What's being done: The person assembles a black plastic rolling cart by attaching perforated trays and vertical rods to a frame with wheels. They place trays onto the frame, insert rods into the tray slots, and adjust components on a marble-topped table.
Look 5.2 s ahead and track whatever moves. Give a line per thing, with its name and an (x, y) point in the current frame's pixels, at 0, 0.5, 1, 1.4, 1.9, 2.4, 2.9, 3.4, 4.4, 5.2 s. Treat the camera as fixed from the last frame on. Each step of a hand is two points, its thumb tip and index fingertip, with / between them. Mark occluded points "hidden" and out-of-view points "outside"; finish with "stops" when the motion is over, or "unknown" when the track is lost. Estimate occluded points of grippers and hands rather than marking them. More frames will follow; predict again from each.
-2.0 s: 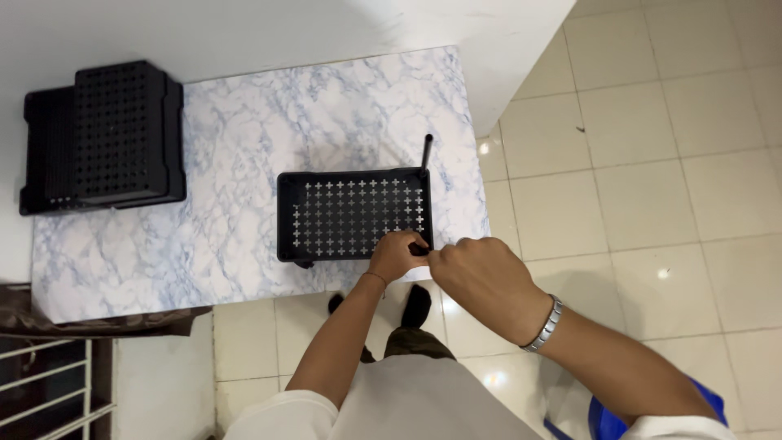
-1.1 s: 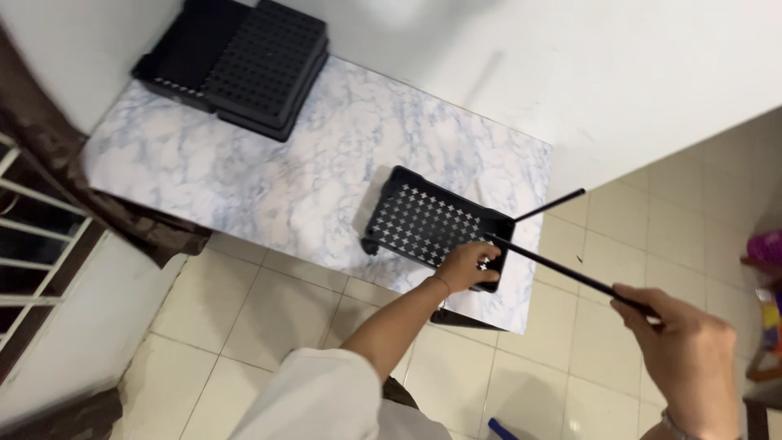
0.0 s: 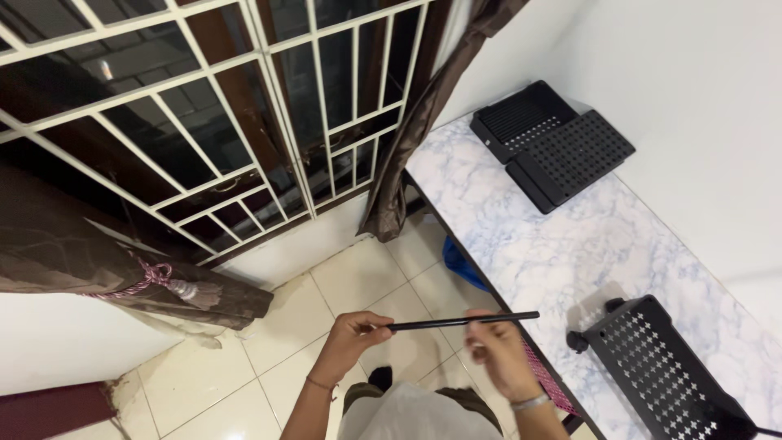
black rod: (462, 321) (418, 288) (486, 257) (518, 230) (523, 199) (538, 117) (540, 116) (540, 127) (548, 125) (548, 129)
left hand: (388, 331)/(392, 323) (351, 300)/(356, 295) (459, 270)/(461, 263) (504, 245)/(503, 239) (511, 214)/(510, 206) (533, 125)/(532, 121) (541, 133)/(542, 125) (538, 138)/(539, 132) (544, 139)/(554, 127) (544, 139)/(548, 130)
right hand: (473, 324)/(467, 318) (472, 285)/(464, 281) (492, 261)/(482, 256) (538, 241)/(520, 241) (568, 263)/(560, 260) (566, 257)/(560, 255) (551, 250)/(543, 251) (544, 249)/(538, 249) (541, 243)/(537, 244) (539, 241)/(535, 242)

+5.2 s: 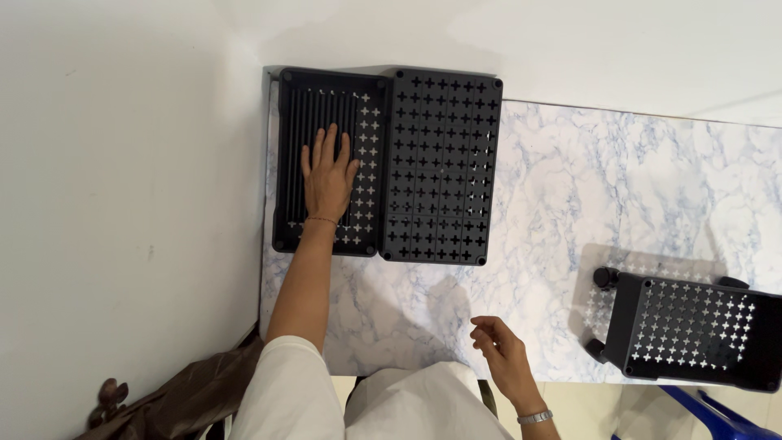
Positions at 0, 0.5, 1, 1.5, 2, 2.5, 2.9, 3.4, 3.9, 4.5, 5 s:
left hand: (356, 160)/(347, 136) (355, 156)/(348, 130) (355, 152)/(347, 124) (355, 145)/(349, 120) (341, 166)/(338, 146) (399, 264)/(404, 252) (527, 372)/(535, 364) outside outside (737, 332)/(725, 320) (648, 294)/(641, 281)
right hand: (479, 332)/(473, 324) (478, 337)/(472, 328) (476, 338)/(469, 331) (480, 339)/(475, 330) (478, 346)/(475, 334) (544, 421)/(539, 407) outside outside outside outside outside

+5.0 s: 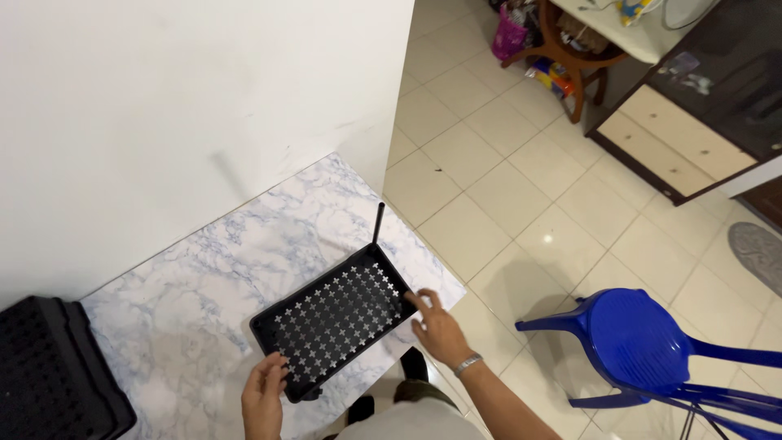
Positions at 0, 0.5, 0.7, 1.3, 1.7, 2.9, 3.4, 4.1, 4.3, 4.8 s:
black perforated tray with wheels: (335, 320) (328, 332) (327, 332) (321, 353) (319, 347) (319, 342) (323, 349) stops
black rod: (378, 224) (363, 240) (364, 244) (351, 262) (362, 260) (377, 254) stops
left hand: (275, 367)/(277, 356) (372, 327)/(355, 309) (387, 317)/(363, 294) (340, 312)/(291, 328) (320, 306)/(277, 329) (321, 304)/(279, 324) (328, 306)/(283, 327) stops
right hand: (416, 325)/(411, 301) (411, 344)/(398, 328) (414, 343)/(404, 329) (340, 286)/(334, 274) (358, 265)/(368, 266) (382, 250)/(386, 254) (378, 258)/(375, 255) (365, 276)/(391, 260) (371, 277)/(392, 258) (361, 257)/(367, 268)

